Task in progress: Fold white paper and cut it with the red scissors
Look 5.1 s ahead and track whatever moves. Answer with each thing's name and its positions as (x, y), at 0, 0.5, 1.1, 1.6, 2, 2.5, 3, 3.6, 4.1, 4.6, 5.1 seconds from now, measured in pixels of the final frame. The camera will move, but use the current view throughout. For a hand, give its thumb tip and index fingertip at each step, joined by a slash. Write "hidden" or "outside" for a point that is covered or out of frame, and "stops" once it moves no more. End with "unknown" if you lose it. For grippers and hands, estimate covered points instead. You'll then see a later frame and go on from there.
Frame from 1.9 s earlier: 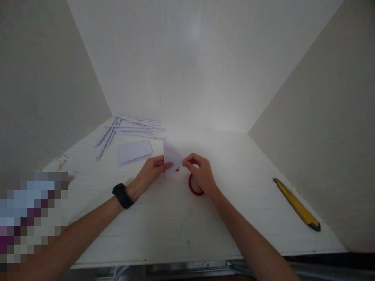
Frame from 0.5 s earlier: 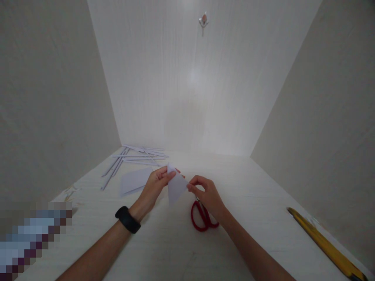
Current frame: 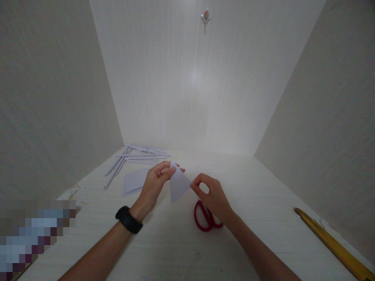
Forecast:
folded white paper sheet: (179, 184) (177, 185) (177, 184) (177, 175) (181, 174) (181, 174) (176, 169) (165, 161) (162, 158) (163, 159) (185, 178)
red-handled scissors: (204, 211) (204, 211) (204, 211) (204, 211) (204, 211) (204, 211) (204, 211) (203, 207) (197, 192) (192, 184) (213, 176)
left hand: (177, 167)/(179, 168) (174, 164)/(175, 170) (177, 167)/(178, 163) (187, 179)/(183, 177) (188, 181)/(185, 177) (189, 183)/(190, 182) (186, 179)/(184, 178) (175, 171)/(173, 171) (174, 166)/(171, 166) (175, 169)/(172, 177) (196, 188)/(193, 192)
right hand: (192, 184)/(194, 190) (191, 185)/(194, 191) (191, 185)/(194, 192) (190, 184)/(190, 187) (195, 181)/(196, 187) (194, 179)/(195, 188) (193, 185)/(194, 189) (207, 217)/(215, 216) (206, 202)/(206, 203) (184, 199)/(186, 189) (197, 180)/(205, 177)

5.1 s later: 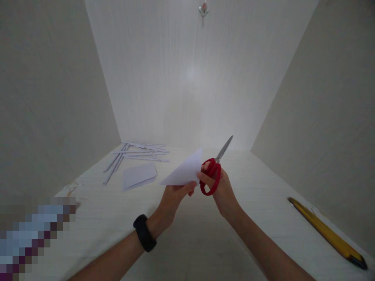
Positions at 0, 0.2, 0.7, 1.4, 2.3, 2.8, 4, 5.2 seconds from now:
folded white paper sheet: (186, 172) (189, 171) (186, 177) (164, 191) (165, 196) (160, 187) (157, 182) (158, 183)
red-handled scissors: (214, 168) (215, 167) (207, 171) (184, 177) (188, 184) (183, 182) (178, 194) (179, 194)
left hand: (197, 181)/(194, 185) (192, 177)/(193, 174) (185, 174)/(187, 172) (172, 173)/(172, 178) (172, 177)/(174, 176) (167, 172)/(169, 170) (164, 169)/(164, 169) (165, 170)/(165, 169)
right hand: (198, 173)/(205, 170) (198, 172)/(207, 170) (195, 179)/(201, 175) (174, 186)/(179, 180) (177, 191)/(182, 186) (174, 183)/(180, 189) (169, 194)/(175, 208) (166, 194)/(177, 209)

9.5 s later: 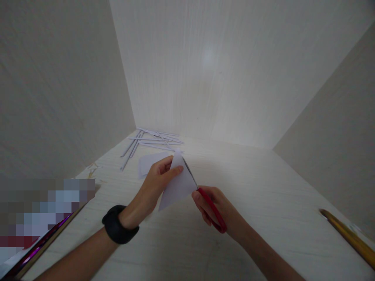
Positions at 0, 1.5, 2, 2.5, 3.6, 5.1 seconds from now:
folded white paper sheet: (179, 183) (176, 186) (177, 186) (177, 187) (176, 191) (178, 194)
left hand: (186, 165)/(188, 161) (182, 163)/(185, 162) (182, 164)/(184, 164) (183, 164)/(186, 163) (181, 163)/(176, 169) (183, 165)/(180, 171)

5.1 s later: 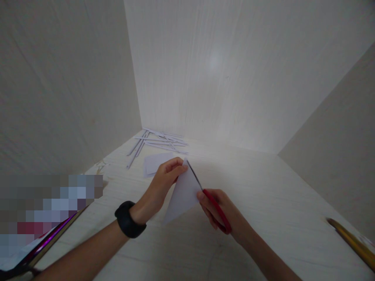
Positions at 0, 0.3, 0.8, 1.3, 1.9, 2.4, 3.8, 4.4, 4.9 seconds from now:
folded white paper sheet: (183, 194) (184, 194) (183, 196) (183, 197) (184, 199) (181, 197) (177, 199) (180, 217) (179, 222)
red-handled scissors: (209, 197) (209, 198) (209, 198) (207, 198) (206, 199) (201, 203) (195, 193) (209, 187) (209, 187)
left hand: (189, 166)/(186, 172) (190, 166)/(185, 173) (190, 168)/(185, 174) (188, 167)/(182, 175) (190, 170)/(184, 177) (188, 174)/(181, 177) (184, 176)/(178, 180) (197, 193)/(190, 198) (199, 199)/(197, 203)
right hand: (193, 191)/(207, 213) (195, 190)/(206, 215) (193, 191)/(204, 213) (191, 192)/(204, 212) (195, 191)/(205, 215) (195, 197)/(200, 218) (188, 187)/(194, 206) (201, 187)/(199, 189) (201, 191)/(200, 193)

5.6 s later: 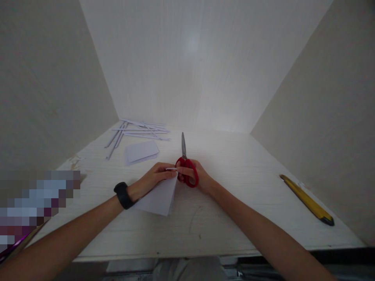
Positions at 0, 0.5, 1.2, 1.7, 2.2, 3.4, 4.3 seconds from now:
folded white paper sheet: (161, 197) (161, 198) (169, 196) (169, 195) (173, 190) (182, 162) (187, 167)
red-handled scissors: (185, 163) (187, 160) (188, 173) (189, 179) (192, 173) (204, 161) (205, 161)
left hand: (179, 173)/(180, 176) (177, 175)/(172, 179) (178, 169)/(175, 177) (181, 168)/(179, 176) (182, 169)/(182, 168) (175, 160)/(177, 159) (174, 159)/(178, 162)
right hand: (177, 168)/(178, 169) (178, 163)/(181, 166) (179, 180)/(181, 179) (180, 187)/(183, 189) (182, 179)/(187, 180) (196, 165)/(198, 165) (195, 163)/(198, 165)

